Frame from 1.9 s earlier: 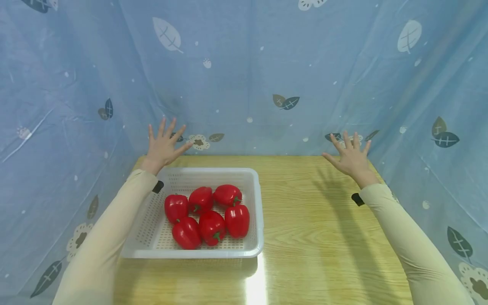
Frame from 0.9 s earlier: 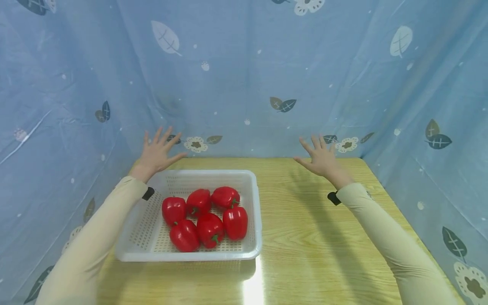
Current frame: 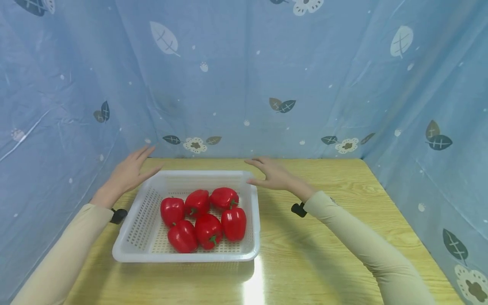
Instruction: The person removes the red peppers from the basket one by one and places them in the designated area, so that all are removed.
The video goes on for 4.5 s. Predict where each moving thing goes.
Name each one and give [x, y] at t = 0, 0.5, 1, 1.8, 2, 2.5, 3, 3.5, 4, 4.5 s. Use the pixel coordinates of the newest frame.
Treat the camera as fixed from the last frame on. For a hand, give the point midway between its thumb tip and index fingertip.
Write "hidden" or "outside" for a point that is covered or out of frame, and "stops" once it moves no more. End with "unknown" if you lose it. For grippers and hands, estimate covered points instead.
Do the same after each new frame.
red bell pepper: [224, 198] [224, 198] [224, 198] [223, 198] [223, 198] [223, 194] [225, 188] [228, 181] [240, 173] [257, 171]
left hand: [156, 157] [155, 169] [157, 175] [159, 181] stops
right hand: [246, 171] [231, 185] [223, 196] [222, 198] [222, 198] [223, 195] [226, 187] [231, 180] [244, 172] [263, 170]

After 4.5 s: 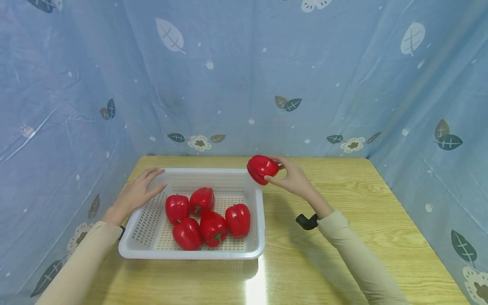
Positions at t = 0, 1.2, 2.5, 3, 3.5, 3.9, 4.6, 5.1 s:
red bell pepper: [262, 169] [302, 177] [335, 186] stops
right hand: [268, 168] [307, 176] [341, 183] [344, 184] [343, 182] [339, 178] [320, 168] [303, 165]

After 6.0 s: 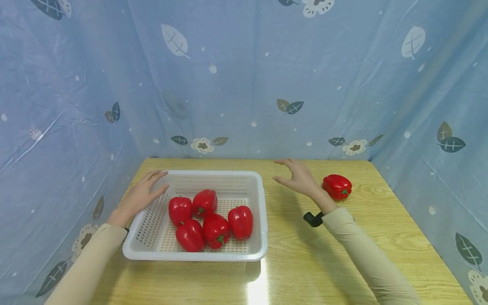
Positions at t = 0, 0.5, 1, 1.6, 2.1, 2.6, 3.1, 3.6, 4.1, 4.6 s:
red bell pepper: [240, 222] [240, 222] [240, 222] [240, 222] [240, 222] [241, 222] [240, 222] [240, 223] [241, 221] [242, 208]
right hand: [275, 170] [261, 175] [246, 188] [236, 202] [232, 215] [233, 218] [234, 221] [235, 221] [235, 219] [238, 204]

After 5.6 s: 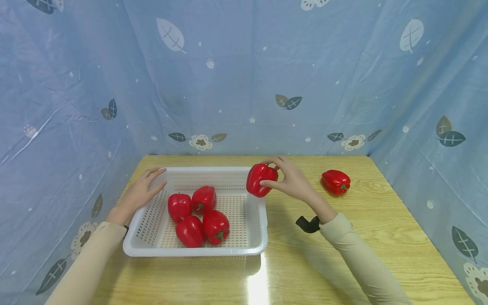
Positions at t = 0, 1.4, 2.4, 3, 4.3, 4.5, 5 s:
red bell pepper: [262, 180] [298, 194] [329, 203] [344, 206] [343, 211] stops
right hand: [263, 174] [301, 188] [333, 198] [348, 200] [339, 185] [331, 181] [301, 178]

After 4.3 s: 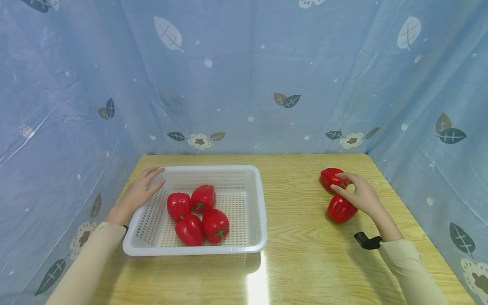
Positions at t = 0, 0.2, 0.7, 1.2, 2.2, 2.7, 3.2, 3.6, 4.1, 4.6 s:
right hand: [338, 183] [330, 179] [300, 176] [276, 178] [239, 190] [223, 202] [211, 217] [209, 224] [211, 225] [213, 219]

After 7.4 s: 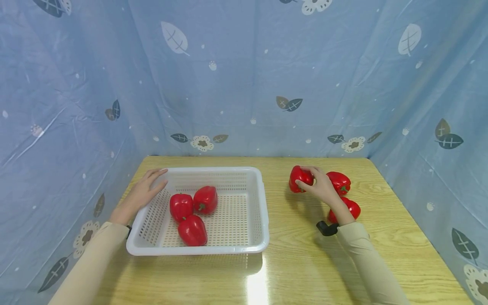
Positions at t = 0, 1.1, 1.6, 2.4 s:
red bell pepper: [300, 179] [309, 184] stops
right hand: [301, 175] [309, 181] [311, 182] [305, 176]

